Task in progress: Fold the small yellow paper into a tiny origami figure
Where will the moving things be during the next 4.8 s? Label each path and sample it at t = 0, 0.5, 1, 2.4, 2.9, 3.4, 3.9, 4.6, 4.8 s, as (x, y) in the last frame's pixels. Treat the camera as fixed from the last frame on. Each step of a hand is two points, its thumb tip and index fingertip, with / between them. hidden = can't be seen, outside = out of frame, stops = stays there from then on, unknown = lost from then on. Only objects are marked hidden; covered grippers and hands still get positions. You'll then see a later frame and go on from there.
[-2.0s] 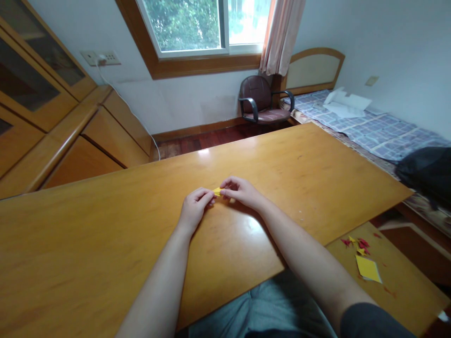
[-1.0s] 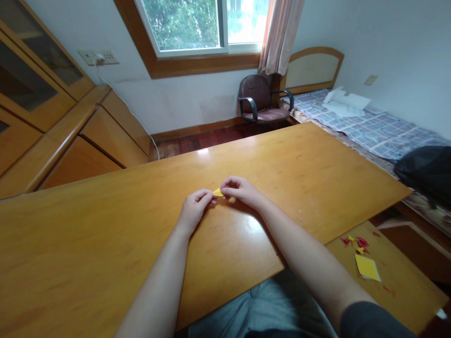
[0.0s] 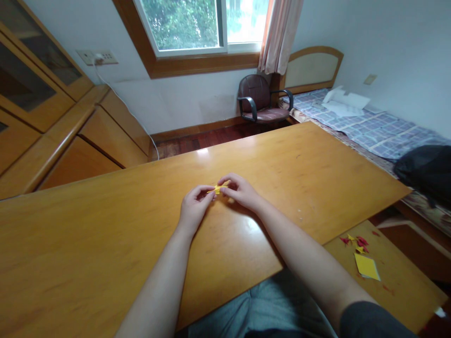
small folded yellow paper: (218, 189) (215, 190) (216, 192) (219, 199) (219, 199) (219, 198) (220, 196) stops
left hand: (215, 193)/(214, 190) (213, 191)/(211, 188) (215, 194)/(212, 191) (214, 198)/(216, 201) stops
right hand: (221, 190)/(220, 186) (220, 192)/(217, 193) (220, 192)/(218, 193) (222, 197)/(222, 198) (223, 196)/(223, 198) (225, 195)/(224, 197) stops

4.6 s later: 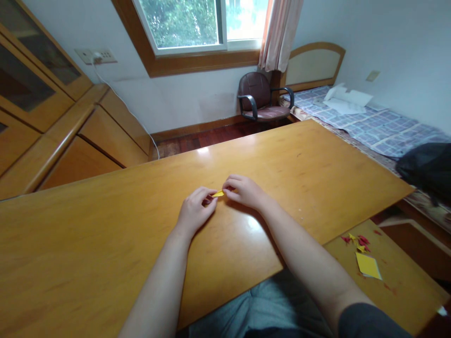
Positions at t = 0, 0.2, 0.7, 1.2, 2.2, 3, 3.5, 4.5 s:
small folded yellow paper: (218, 194) (219, 193) (218, 191) (219, 192) (215, 187) (216, 190) (217, 188) (217, 184)
right hand: (226, 191)/(224, 192) (225, 191)/(224, 193) (221, 190)/(220, 187) (220, 192)/(220, 187) (220, 193)/(218, 188) (218, 197)/(217, 193) (219, 194)/(220, 194) (219, 189)/(219, 189)

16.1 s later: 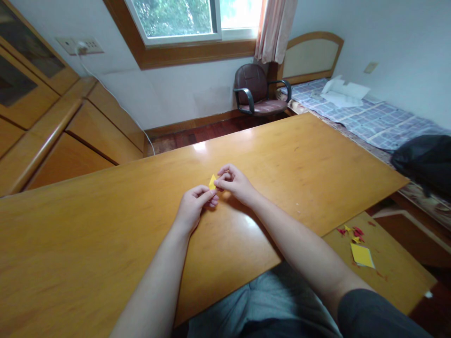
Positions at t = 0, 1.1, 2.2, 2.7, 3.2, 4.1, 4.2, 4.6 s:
left hand: (217, 191)/(214, 197) (216, 191)/(213, 196) (216, 191)/(214, 195) (216, 189)/(214, 192) (215, 190)/(213, 194) (210, 186)/(209, 188) (209, 185)/(207, 187) (205, 184)/(205, 186)

